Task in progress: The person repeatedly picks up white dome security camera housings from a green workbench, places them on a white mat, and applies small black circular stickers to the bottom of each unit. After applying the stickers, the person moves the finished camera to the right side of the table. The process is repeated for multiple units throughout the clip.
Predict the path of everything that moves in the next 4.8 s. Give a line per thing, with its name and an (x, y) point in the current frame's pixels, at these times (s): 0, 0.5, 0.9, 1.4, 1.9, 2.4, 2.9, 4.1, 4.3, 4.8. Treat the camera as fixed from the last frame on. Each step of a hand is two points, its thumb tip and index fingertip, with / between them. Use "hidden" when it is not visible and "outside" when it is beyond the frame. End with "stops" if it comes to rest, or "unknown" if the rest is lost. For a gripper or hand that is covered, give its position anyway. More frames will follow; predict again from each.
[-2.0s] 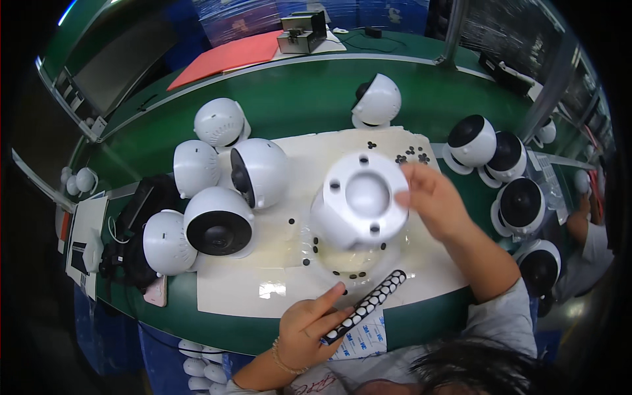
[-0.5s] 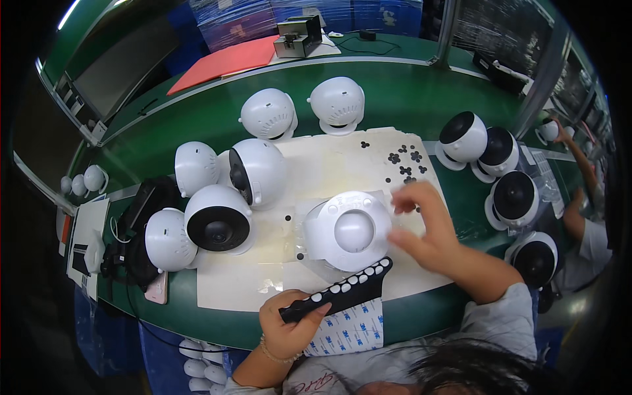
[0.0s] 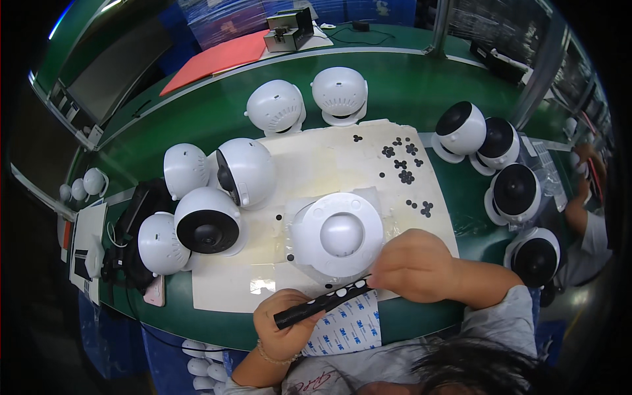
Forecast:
white dome camera: (275, 107) (275, 107) (275, 107) (275, 107) (275, 107) (367, 91) (300, 133) (305, 157) stops
black sticker sheet with holes: (326, 301) (328, 298) (329, 295) (326, 295) (329, 293) (351, 300) (333, 297) (342, 301) stops
right hand: (379, 286)/(373, 280) (379, 282)/(380, 271) (390, 277)/(387, 270) (388, 278)/(383, 272) (399, 269)/(403, 248) (351, 99)/(382, 52) (297, 148)/(302, 74) (381, 216)/(390, 146) (380, 217)/(386, 147) (379, 217)/(386, 149)

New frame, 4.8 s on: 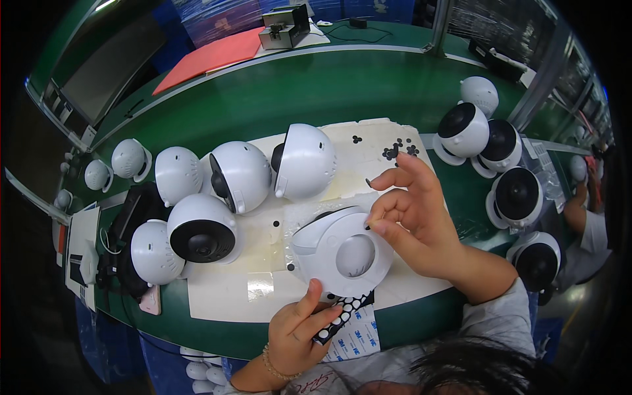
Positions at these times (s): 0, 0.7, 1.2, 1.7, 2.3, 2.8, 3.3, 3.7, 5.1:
white dome camera: (344, 251) (333, 254) (328, 255) (331, 250) (336, 252) (341, 251) (342, 251) (341, 251) (488, 96)
white dome camera: (130, 159) (130, 159) (130, 159) (130, 159) (130, 159) (130, 159) (130, 159) (130, 159) (240, 117)
black sticker sheet with holes: (344, 313) (345, 312) (346, 312) (344, 311) (339, 315) (345, 309) (343, 308) (343, 308) (356, 304)
right hand: (384, 227)/(392, 156) (350, 244)/(336, 183) (348, 248)/(329, 192) (361, 288)/(364, 283) (360, 318)/(352, 301) (391, 270)/(389, 263) (388, 272)/(385, 263) (390, 277)/(394, 252) (286, 119)/(244, 92)

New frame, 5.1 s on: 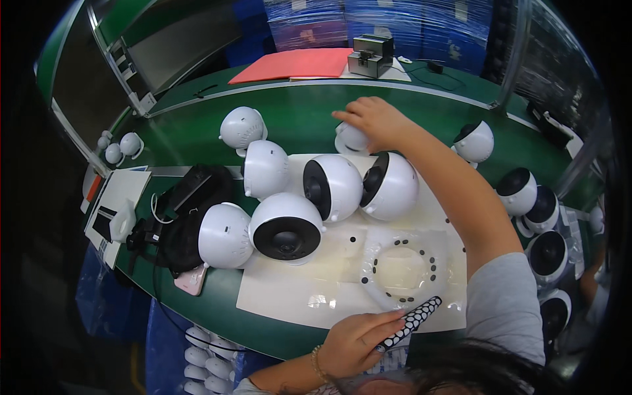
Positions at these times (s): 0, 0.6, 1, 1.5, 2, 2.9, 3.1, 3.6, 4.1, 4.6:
white dome camera: (354, 136) (406, 286) (410, 272) (420, 263) (420, 263) (420, 263) (418, 271) (417, 271) (415, 272) (411, 274)
black sticker sheet with holes: (411, 322) (413, 333) (411, 331) (394, 318) (402, 317) (418, 317) (414, 322) (414, 323) (412, 324) (409, 328)
left hand: (377, 344)/(401, 322) (376, 348)/(402, 332) (380, 345)/(399, 326) (376, 329)/(371, 319) (386, 333)/(380, 326) (395, 331)/(401, 318) (388, 335)/(397, 323) stops
right hand: (373, 147)/(342, 112) (429, 308)/(432, 233) (410, 301)/(420, 231) (456, 301)/(463, 273) (441, 333)/(439, 333) (454, 283)/(466, 257) (452, 252)/(455, 213) (453, 254)/(456, 223) (453, 259)/(454, 233) (426, 271)/(424, 256)

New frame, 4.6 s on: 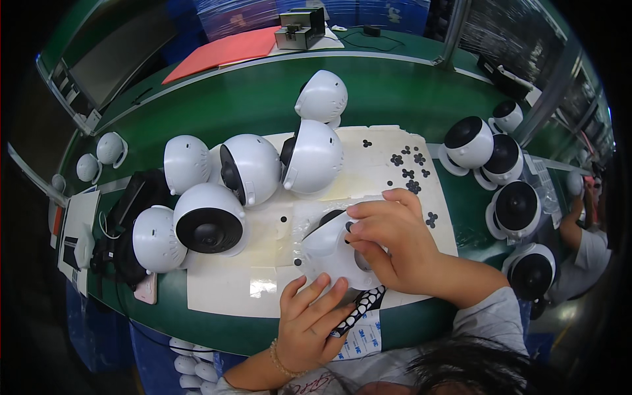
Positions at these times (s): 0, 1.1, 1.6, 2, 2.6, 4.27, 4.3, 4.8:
white dome camera: (344, 251) (351, 244) (350, 243) (350, 243) (354, 243) (368, 243) (378, 239) (385, 84)
right hand: (360, 246)/(347, 230) (379, 298)/(374, 275) (380, 280)/(379, 275) (375, 286)/(375, 277) (371, 321)/(370, 316) (405, 252)/(395, 237) (415, 244)/(405, 228) (380, 119)/(378, 115)

